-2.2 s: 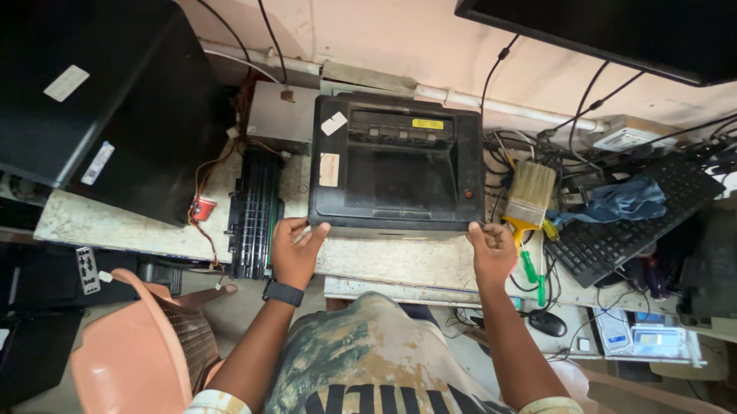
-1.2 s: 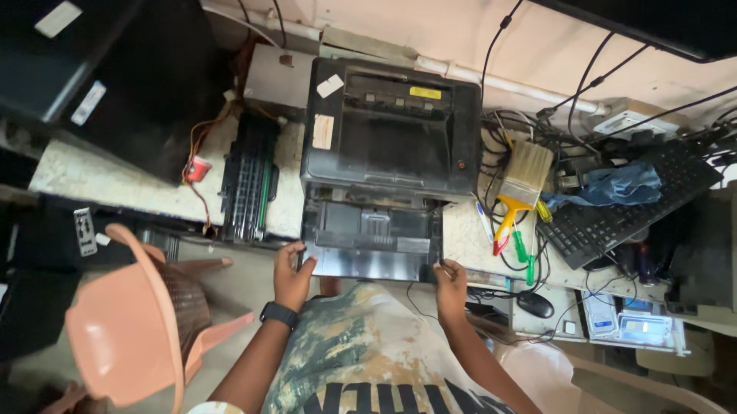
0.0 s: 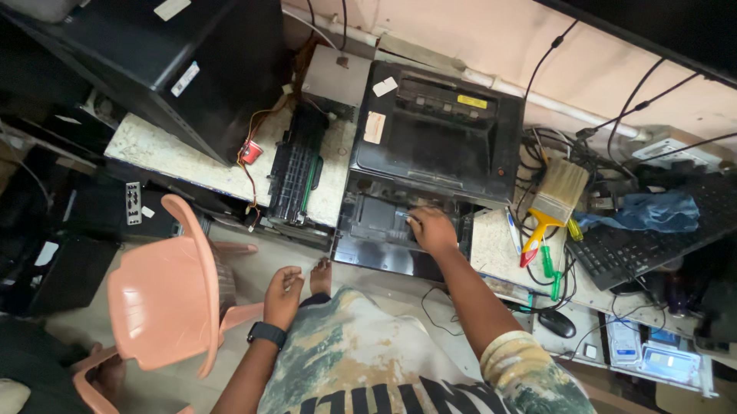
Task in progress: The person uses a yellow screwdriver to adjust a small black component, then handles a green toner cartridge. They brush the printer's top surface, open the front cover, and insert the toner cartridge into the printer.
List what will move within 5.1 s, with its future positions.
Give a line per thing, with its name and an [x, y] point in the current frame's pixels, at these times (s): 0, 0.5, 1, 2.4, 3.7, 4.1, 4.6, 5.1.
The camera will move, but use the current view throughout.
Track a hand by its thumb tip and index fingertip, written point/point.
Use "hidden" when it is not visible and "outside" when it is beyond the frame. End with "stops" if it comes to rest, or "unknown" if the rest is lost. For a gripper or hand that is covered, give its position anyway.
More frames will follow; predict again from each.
black and green toner cartridge: [297, 167] [297, 167] [297, 167] [297, 167] [296, 170] [304, 231] [359, 298] [435, 337]
left hand: [300, 278]/[298, 271] [320, 271]/[321, 261] [320, 270]/[321, 261] [305, 284]/[305, 274] [310, 214]/[276, 196] [327, 274]/[308, 252] [375, 355]/[367, 305] [406, 337]/[430, 343]
right hand: [410, 220]/[411, 211] [409, 217]/[411, 215] [410, 218]/[412, 213] [411, 209]/[414, 205] [416, 282]/[422, 266] [366, 276]/[367, 253] [415, 310]/[411, 289] [461, 395]/[455, 374]

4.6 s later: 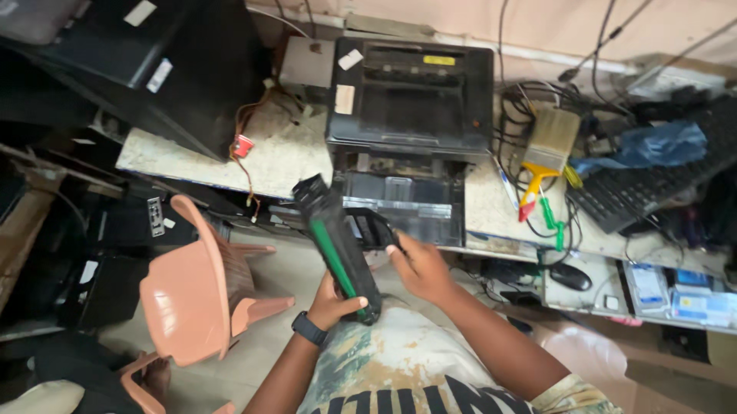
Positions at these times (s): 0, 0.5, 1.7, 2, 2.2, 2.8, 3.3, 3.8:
black and green toner cartridge: [340, 248] [407, 268] [387, 268] [362, 260] [369, 242] [398, 207] [403, 193] [406, 190]
left hand: [364, 301]/[355, 259] [390, 281]/[418, 286] [396, 255]/[403, 275] [428, 292]/[393, 258] [437, 329]/[426, 313] [409, 263]/[403, 247] [391, 242]/[393, 225] [394, 232]/[396, 216]
right hand: [392, 251]/[387, 233] [438, 320]/[425, 297] [398, 302]/[406, 271] [418, 277]/[420, 249] [430, 264]/[443, 241] [424, 265]/[419, 252] [406, 244]/[401, 229] [406, 232]/[404, 217]

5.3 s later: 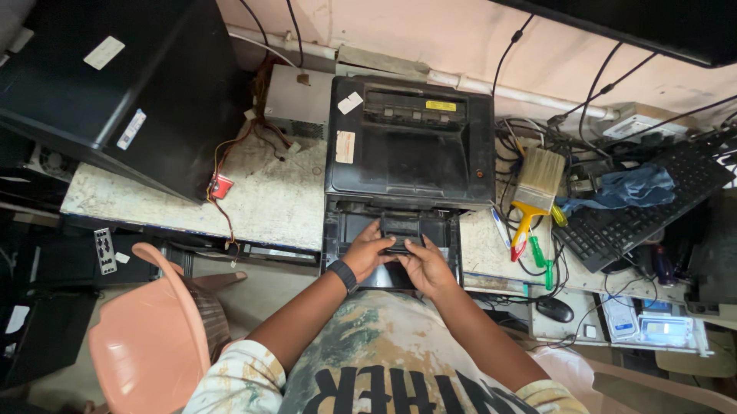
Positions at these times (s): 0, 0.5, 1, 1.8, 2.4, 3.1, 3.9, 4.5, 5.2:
left hand: [393, 239]/[393, 220] [394, 234]/[385, 211] [393, 229]/[388, 205] [386, 221]/[384, 213] [387, 217]/[382, 213] [384, 222]/[381, 209] [379, 223]/[379, 207] [378, 221]/[376, 206] [375, 225]/[372, 213]
right hand: [407, 241]/[403, 228] [409, 222]/[405, 211] [405, 223]/[407, 206] [398, 215]/[401, 202] [398, 217]/[401, 208] [418, 211]/[414, 212] [431, 209]/[418, 212] [435, 214]/[416, 211] [419, 219]/[415, 216]

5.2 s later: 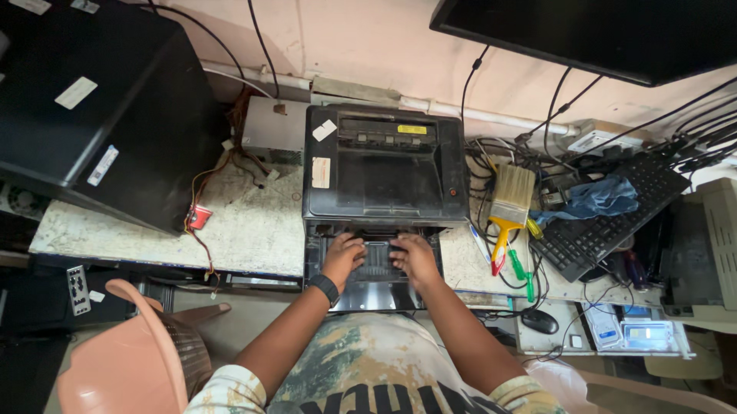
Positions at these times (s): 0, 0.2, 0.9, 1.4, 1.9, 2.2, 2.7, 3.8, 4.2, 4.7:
left hand: [360, 245]/[356, 233] [354, 248]/[352, 240] [294, 291]/[299, 286] [297, 295]/[302, 289] [294, 295]/[301, 290] [292, 297]/[298, 291] [289, 297]/[296, 290] [280, 292]/[287, 286] stops
right hand: [403, 238]/[399, 234] [399, 231]/[399, 231] [385, 217]/[384, 209] [392, 234]/[390, 229] [391, 245]/[389, 245] [389, 245]/[382, 245] [393, 250]/[390, 246] [387, 217]/[389, 210] stops

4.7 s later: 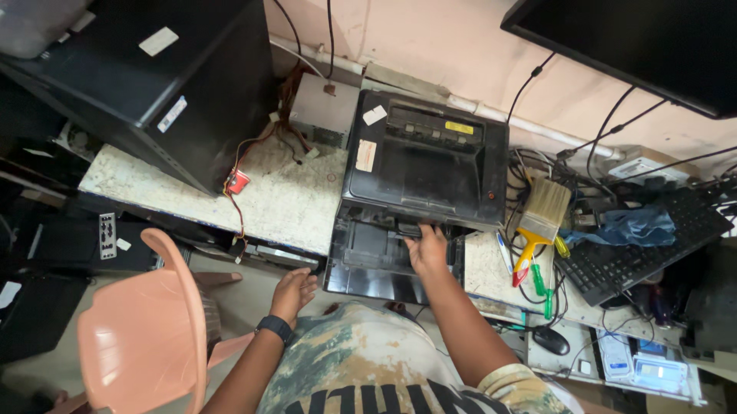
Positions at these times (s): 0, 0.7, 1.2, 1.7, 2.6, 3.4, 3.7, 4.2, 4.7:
black printer front cover: [394, 263] [394, 263] [394, 263] [393, 267] [412, 247] [415, 231] [415, 232] [410, 251] [396, 275]
left hand: [302, 274]/[309, 271] [298, 274]/[305, 271] [303, 275]/[308, 272] [324, 281]/[325, 279] [343, 254]/[331, 230] [352, 227]/[333, 201] [349, 228]/[336, 203] [349, 251]/[332, 225] [331, 289]/[326, 266]
right hand: [419, 223]/[422, 214] [415, 218]/[415, 215] [419, 225]/[420, 225] [417, 225]/[419, 224] [479, 274]/[487, 263] [482, 247]/[498, 240] [483, 249]/[497, 245] [478, 276]/[495, 266] [463, 300]/[472, 295]

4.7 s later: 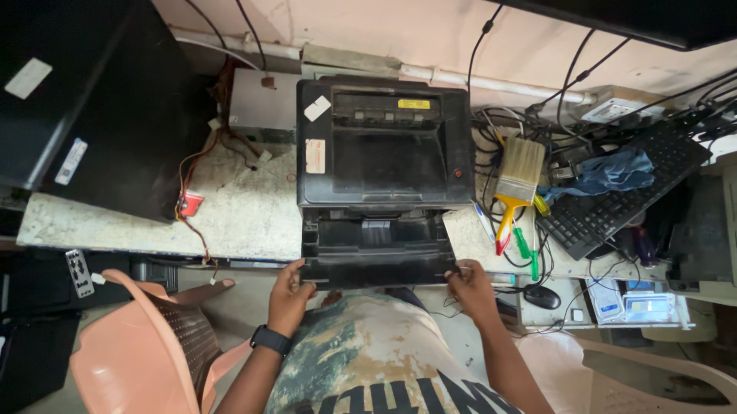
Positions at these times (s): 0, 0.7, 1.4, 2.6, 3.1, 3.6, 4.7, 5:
black and green toner cartridge: hidden [375, 208] [374, 209] [372, 223] [371, 222] [374, 221] [373, 216] [375, 215]
left hand: [311, 285]/[304, 262] [310, 289]/[295, 274] [286, 296]/[277, 286] [286, 297]/[284, 288] [286, 298]/[284, 290] stops
right hand: [448, 272]/[457, 266] [385, 198]/[388, 192] [384, 208]/[388, 201] [383, 256]/[383, 252] [389, 252]/[388, 254] [383, 264]/[389, 255] [390, 250]/[388, 243] [392, 240]/[393, 236]

